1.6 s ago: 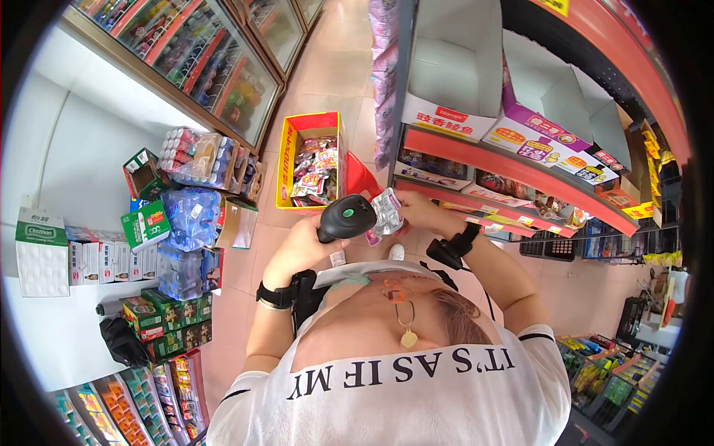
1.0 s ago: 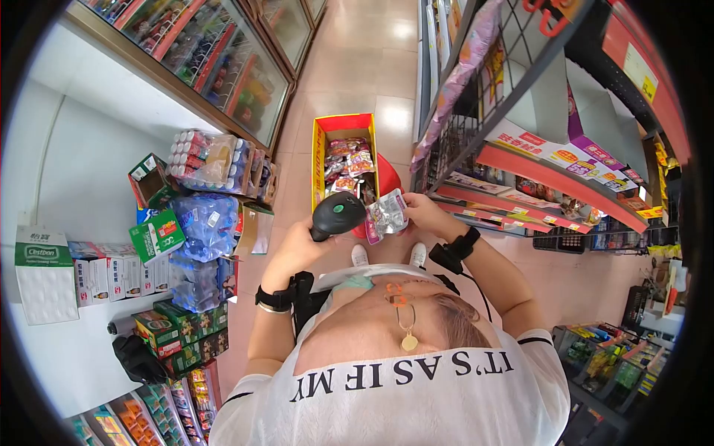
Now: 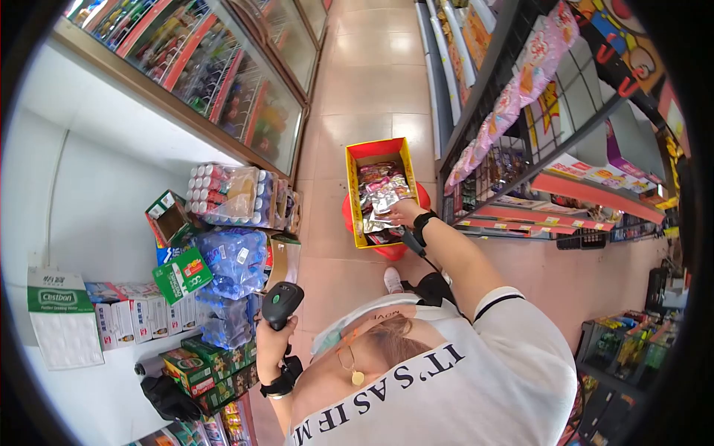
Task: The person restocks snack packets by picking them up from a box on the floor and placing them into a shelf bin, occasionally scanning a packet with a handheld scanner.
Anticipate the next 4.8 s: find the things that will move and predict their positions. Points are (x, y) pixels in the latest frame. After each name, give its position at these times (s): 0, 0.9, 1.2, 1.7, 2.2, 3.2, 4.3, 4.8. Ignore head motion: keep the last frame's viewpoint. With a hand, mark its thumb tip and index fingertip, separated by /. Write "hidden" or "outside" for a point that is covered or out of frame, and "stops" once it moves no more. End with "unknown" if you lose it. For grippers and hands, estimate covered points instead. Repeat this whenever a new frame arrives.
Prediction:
black handheld barcode scanner: (281, 302) (473, 236) (505, 237) (545, 242) (538, 247) (550, 243) (577, 260) (533, 264)
silver and black snack packet: hidden hidden hidden hidden (638, 151) (672, 185) (610, 233) (574, 233)
left hand: (294, 320)/(288, 318) (468, 262)/(462, 248) (503, 262)/(493, 251) (544, 267)/(535, 256) (542, 271)/(531, 260) (551, 265)/(541, 258) (579, 284)/(574, 260) (533, 293)/(529, 271)
right hand: (390, 206)/(387, 210) (559, 266)/(558, 262) (630, 234)/(631, 226) (671, 175)/(671, 162) (648, 158)/(636, 145) (676, 200)/(678, 189) (617, 250)/(618, 244) (586, 254)/(586, 249)

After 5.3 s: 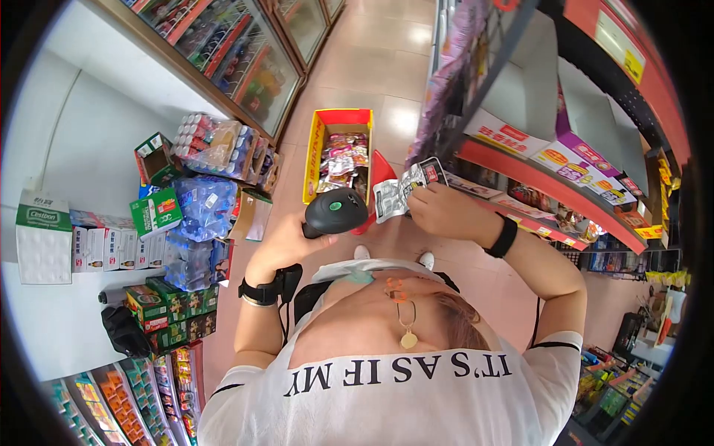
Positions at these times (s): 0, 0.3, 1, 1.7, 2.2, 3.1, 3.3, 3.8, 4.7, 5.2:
black handheld barcode scanner: (335, 212) (297, 207) (287, 208) (246, 241) (250, 249) (457, 210) (475, 221) (470, 233) (491, 233) (522, 238)
silver and black snack packet: (407, 190) (366, 177) (344, 181) (325, 179) (333, 179) hidden hidden hidden hidden hidden
silver and black snack packet: hidden hidden hidden hidden hidden hidden hidden (611, 149) (661, 200) (610, 237)
left hand: (335, 241)/(331, 220) (297, 233)/(293, 224) (286, 234)/(286, 222) (254, 260)/(251, 260) (258, 266)/(255, 267) (450, 236)/(443, 227) (471, 246)/(463, 235) (471, 259)/(461, 250) (488, 259)/(477, 248) (520, 266)/(517, 248)
right hand: (424, 219)/(428, 215) (382, 202)/(384, 198) (361, 207)/(363, 203) (336, 185)/(337, 185) (347, 199)/(345, 198) (653, 217)/(656, 206) (652, 178)/(651, 168) (622, 156)/(615, 150) (663, 210)/(669, 196) (620, 253)/(627, 251)

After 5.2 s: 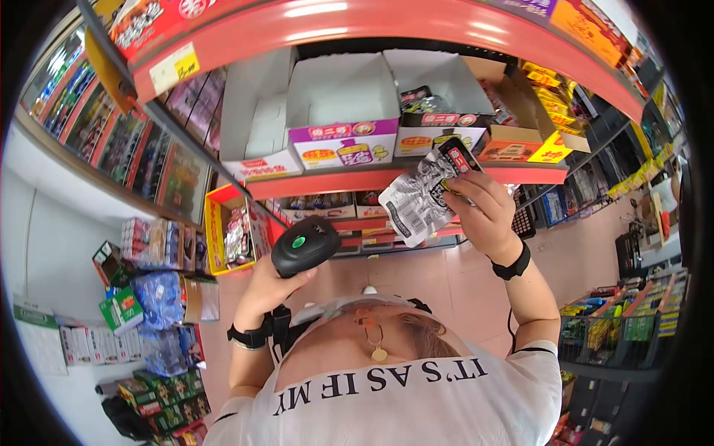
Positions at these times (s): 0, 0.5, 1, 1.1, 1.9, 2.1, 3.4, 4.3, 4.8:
black handheld barcode scanner: (305, 245) (310, 259) (309, 267) (308, 267) (250, 283) (203, 283) (152, 297) (273, 246) (292, 254)
silver and black snack packet: (427, 193) (382, 210) (367, 209) (366, 210) (304, 260) (264, 256) (225, 243) hidden hidden
left hand: (312, 271)/(308, 256) (317, 284)/(308, 258) (312, 296)/(303, 278) (311, 296)/(303, 278) (257, 304)/(251, 293) (213, 300)/(210, 291) (158, 308)/(158, 308) (271, 269)/(271, 261) (299, 276)/(293, 272)
right hand: (453, 203)/(453, 195) (404, 229)/(393, 217) (387, 226)/(375, 215) (385, 226)/(373, 215) (321, 259)/(307, 251) (277, 255)/(270, 249) (247, 257)/(246, 246) (468, 124)/(464, 107) (440, 65)/(440, 55)

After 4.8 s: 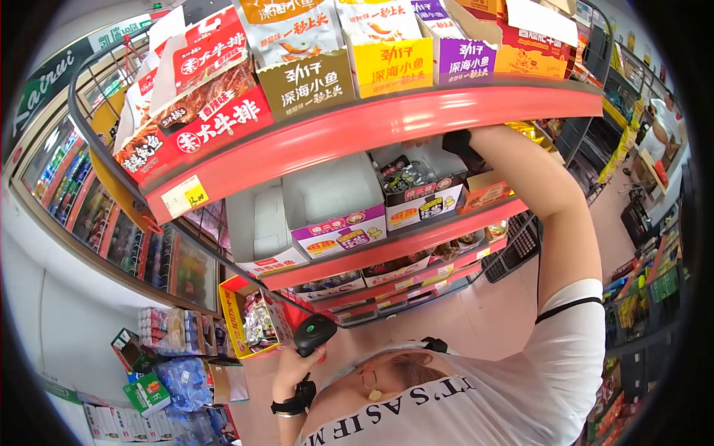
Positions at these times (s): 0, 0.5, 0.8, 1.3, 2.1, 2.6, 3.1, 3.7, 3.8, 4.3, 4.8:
black handheld barcode scanner: (314, 333) (308, 345) (313, 344) (319, 339) (284, 335) (282, 364) (292, 370) (276, 377) (272, 382) (219, 403) (208, 428)
silver and black snack packet: hidden (399, 175) (399, 174) (425, 146) (356, 278) (333, 316) (330, 321) (321, 330) (319, 338) (243, 334) (241, 328)
left hand: (323, 351)/(318, 349) (321, 359)/(315, 356) (325, 360)/(319, 358) (329, 355)/(323, 353) (302, 349)/(288, 333) (296, 382)/(283, 364) (299, 392)/(289, 375) (290, 398)/(280, 379) (285, 401)/(275, 383) (230, 415)/(228, 411) (217, 436)/(216, 436)
right hand: (409, 139)/(407, 129) (384, 159)/(385, 153) (396, 165)/(398, 160) (442, 131)/(438, 120) (404, 294)/(401, 296) (331, 289)/(339, 288) (322, 297)/(331, 296) (320, 312)/(322, 311) (324, 321)/(321, 320) (253, 328)/(250, 327) (248, 332)/(245, 331)

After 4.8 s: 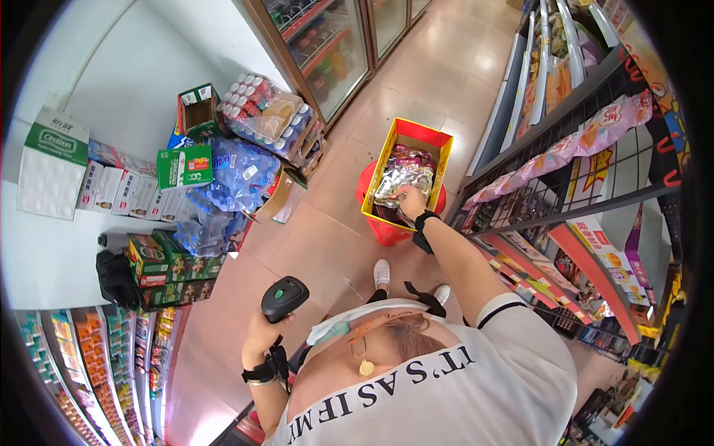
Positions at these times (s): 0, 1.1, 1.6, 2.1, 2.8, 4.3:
black handheld barcode scanner: (284, 299) (493, 271) (527, 303) (517, 313) (521, 320) (535, 335)
silver and black snack packet: hidden hidden hidden hidden (654, 273) (582, 321)
left hand: (294, 319)/(289, 315) (480, 293)/(481, 281) (519, 326)/(515, 314) (510, 334)/(506, 326) (515, 339)/(510, 332) (532, 357)/(529, 337)
right hand: (400, 196)/(398, 193) (614, 323)/(619, 314) (666, 300)/(670, 287) (654, 272)/(653, 248) (659, 267)/(658, 262) (578, 328)/(585, 328)

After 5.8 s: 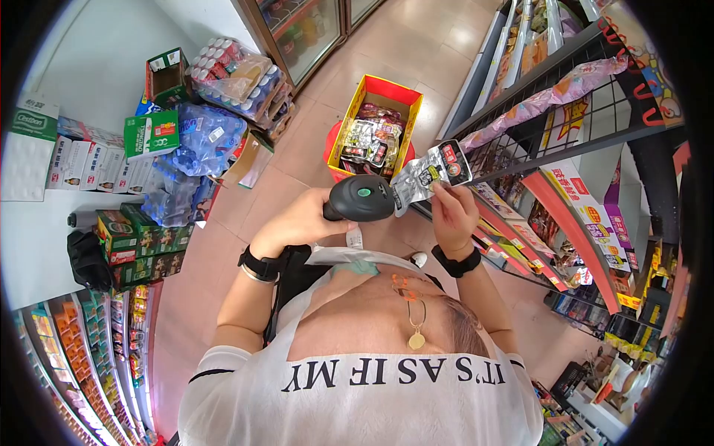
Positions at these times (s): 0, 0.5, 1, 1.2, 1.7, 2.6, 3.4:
black handheld barcode scanner: (360, 198) (362, 189) (365, 186) (367, 186) (356, 157) (347, 153) (375, 192)
silver and black snack packet: (431, 175) (433, 174) (436, 173) (437, 172) (411, 183) (426, 171) (425, 176)
left hand: (355, 229)/(359, 205) (353, 219)/(360, 198) (356, 216)/(362, 191) (357, 217)/(364, 190) (361, 190)/(361, 171) (353, 185)/(350, 171) (367, 220)/(363, 203)

